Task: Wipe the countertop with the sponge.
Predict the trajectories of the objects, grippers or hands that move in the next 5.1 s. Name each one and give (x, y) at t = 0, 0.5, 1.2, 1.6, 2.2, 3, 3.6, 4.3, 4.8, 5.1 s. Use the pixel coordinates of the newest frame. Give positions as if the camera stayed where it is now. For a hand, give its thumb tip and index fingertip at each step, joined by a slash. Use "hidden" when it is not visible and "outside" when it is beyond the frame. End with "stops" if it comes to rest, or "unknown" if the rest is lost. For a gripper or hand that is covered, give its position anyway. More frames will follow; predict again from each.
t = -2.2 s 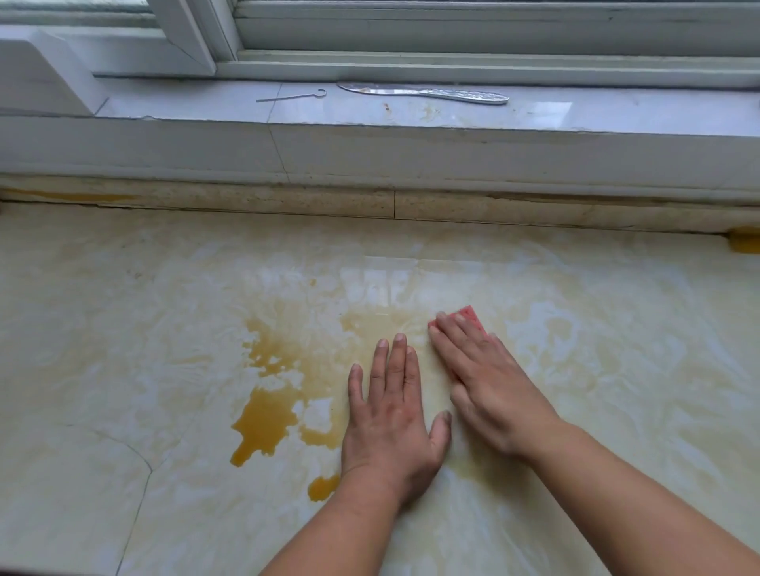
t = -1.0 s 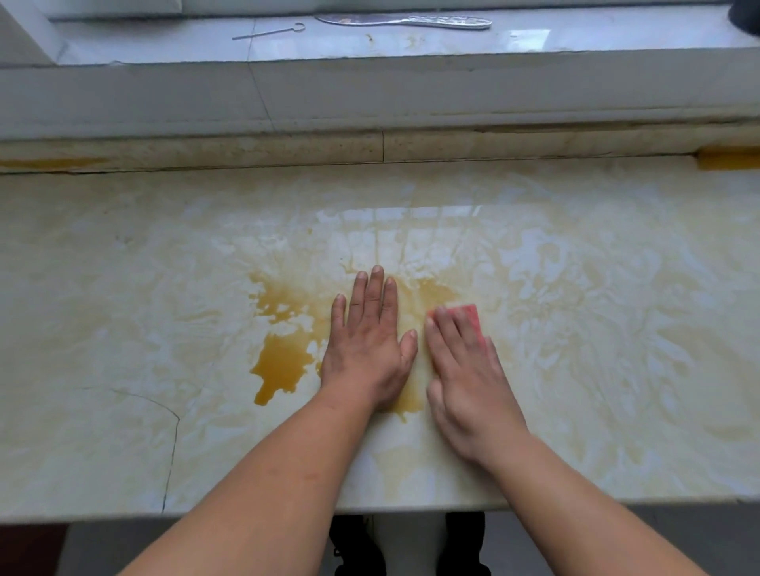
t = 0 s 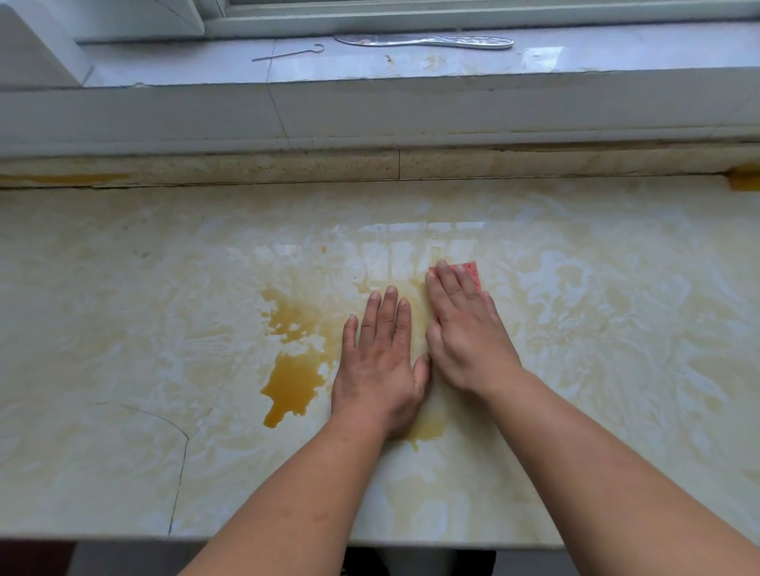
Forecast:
pink sponge: (461, 279) (481, 259) (475, 210) (438, 242) (449, 286) (533, 389) (433, 382) (416, 301) (408, 279) (410, 272)
left hand: (423, 346)/(400, 295) (424, 350)/(400, 295) (423, 360)/(397, 309) (423, 360)/(396, 311) (423, 354)/(397, 294) (421, 353)/(395, 295) (353, 323)/(326, 274) stops
right hand: (433, 321)/(434, 269) (455, 296)/(458, 246) (446, 245)/(454, 200) (423, 291)/(410, 239) (440, 338)/(425, 280) (522, 456)/(506, 379) (409, 448)/(408, 372) (388, 347)/(399, 286) (380, 334)/(392, 279) (382, 297)/(394, 253)

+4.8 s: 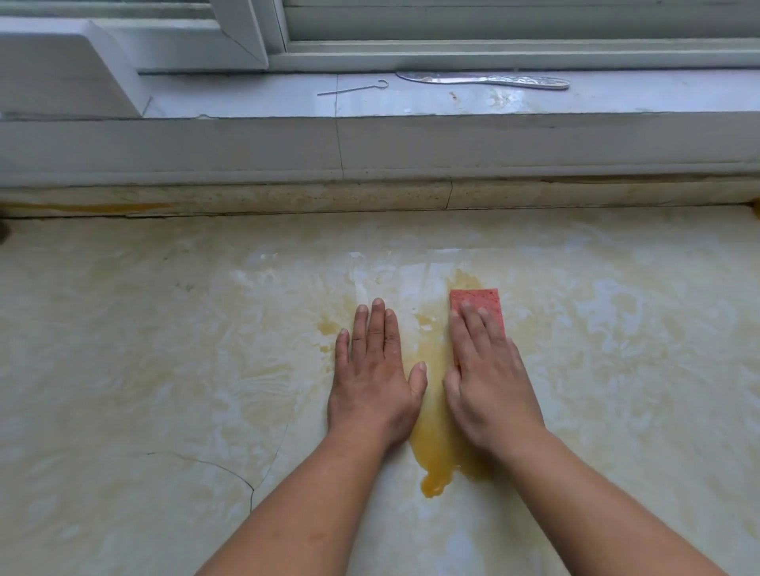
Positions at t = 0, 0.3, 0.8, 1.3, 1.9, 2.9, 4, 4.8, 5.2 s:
pink sponge: (477, 310) (473, 302) hidden hidden hidden (526, 242) (470, 332) (492, 463) (482, 443)
left hand: (420, 355)/(384, 305) (421, 359)/(384, 305) (423, 361)/(387, 304) (422, 359)/(386, 305) (421, 359)/(384, 305) (423, 358)/(385, 304) (421, 359)/(384, 306) (408, 365)/(378, 314) (409, 366)/(378, 314)
right hand: (453, 368)/(457, 310) (446, 328)/(453, 283) (452, 314)/(451, 272) (451, 306)/(450, 268) (422, 294)/(420, 253) (499, 264)/(507, 229) (453, 376)/(439, 324) (470, 532)/(455, 453) (455, 504)/(446, 430)

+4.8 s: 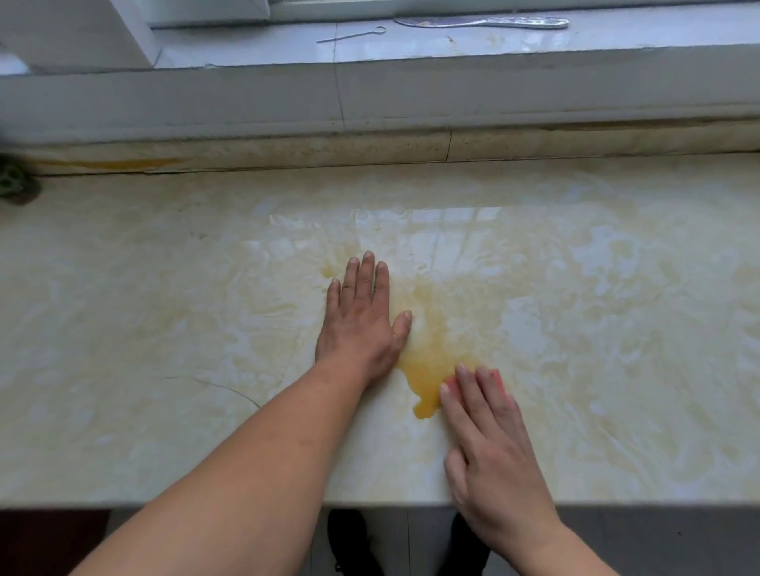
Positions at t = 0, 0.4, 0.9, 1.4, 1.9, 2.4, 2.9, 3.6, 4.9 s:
pink sponge: (480, 390) (471, 372) (457, 328) (455, 290) (453, 273) (496, 245) (469, 265) (502, 231) (444, 390)
right hand: (457, 448)/(446, 382) (443, 423)/(438, 361) (429, 371)/(427, 313) (430, 326)/(427, 281) (422, 304)/(423, 261) (465, 269)/(471, 232) (448, 304)/(438, 261) (470, 253)/(477, 219) (430, 460)/(409, 392)

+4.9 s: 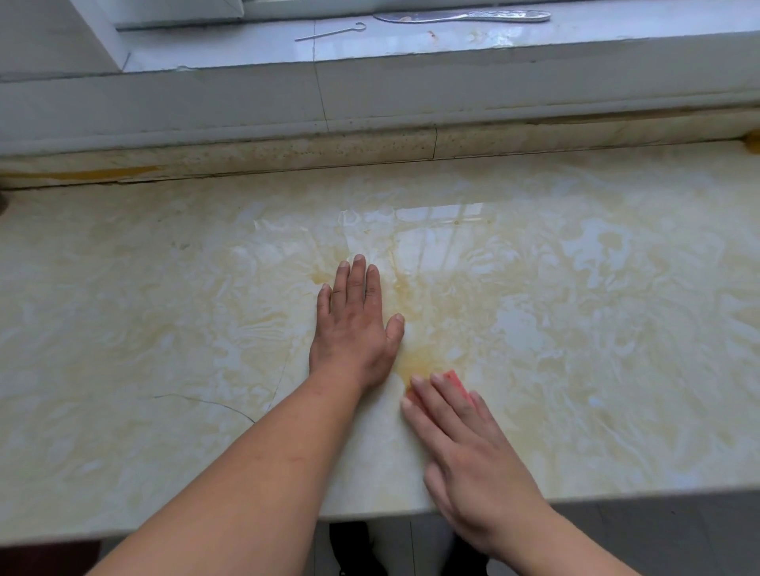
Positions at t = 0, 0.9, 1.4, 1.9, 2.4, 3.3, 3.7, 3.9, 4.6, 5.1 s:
pink sponge: (443, 393) (441, 338) (448, 322) (435, 323) (428, 324) (472, 295) (440, 270) (438, 290) (425, 248) (410, 228)
left hand: (394, 309)/(367, 261) (390, 307)/(367, 262) (390, 308)/(368, 262) (381, 310)/(354, 263) stops
right hand: (432, 466)/(407, 397) (410, 387)/(409, 323) (421, 367)/(420, 307) (407, 370)/(407, 310) (403, 372)/(400, 311) (452, 337)/(445, 283) (418, 308)/(414, 257) (420, 337)/(410, 284) (403, 285)/(400, 236) (390, 263)/(385, 218)

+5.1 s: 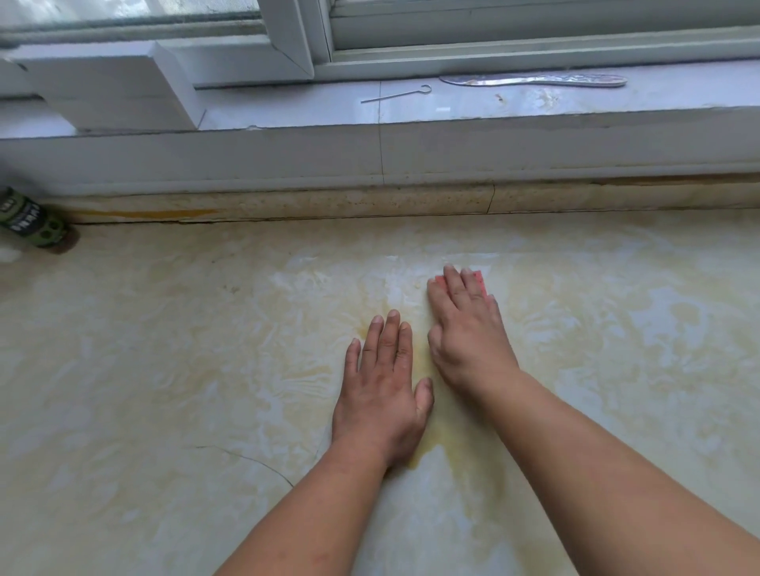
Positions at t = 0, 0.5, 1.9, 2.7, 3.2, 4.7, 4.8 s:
pink sponge: (463, 287) (437, 279) (588, 262) (543, 265) (563, 294) (514, 501) (481, 494)
left hand: (426, 374)/(403, 317) (425, 376)/(403, 318) (427, 374)/(401, 316) (425, 375)/(400, 319) (425, 376)/(400, 316) (361, 365)/(343, 316) (362, 366)/(339, 317)
right hand: (440, 323)/(437, 274) (415, 314)/(408, 272) (549, 283)/(558, 246) (514, 292)/(522, 249) (546, 323)/(537, 283) outside/(484, 494) outside/(443, 491)

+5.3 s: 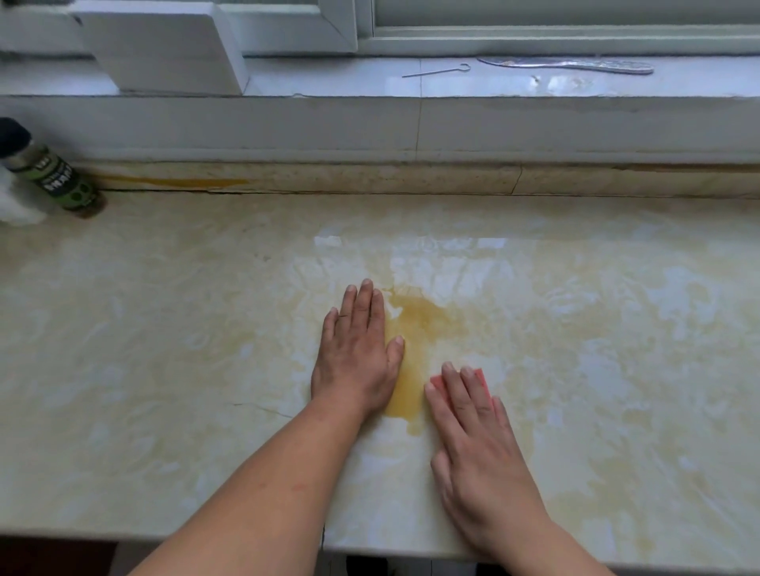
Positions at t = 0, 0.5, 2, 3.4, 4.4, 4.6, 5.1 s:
pink sponge: (464, 391) (455, 352) (498, 272) (424, 236) (473, 279) (473, 271) (483, 314)
right hand: (442, 451)/(430, 382) (434, 400)/(425, 339) (466, 297)/(477, 254) (404, 266)/(400, 225) (446, 312)/(449, 266) (445, 305)/(449, 259) (460, 355)/(455, 302)

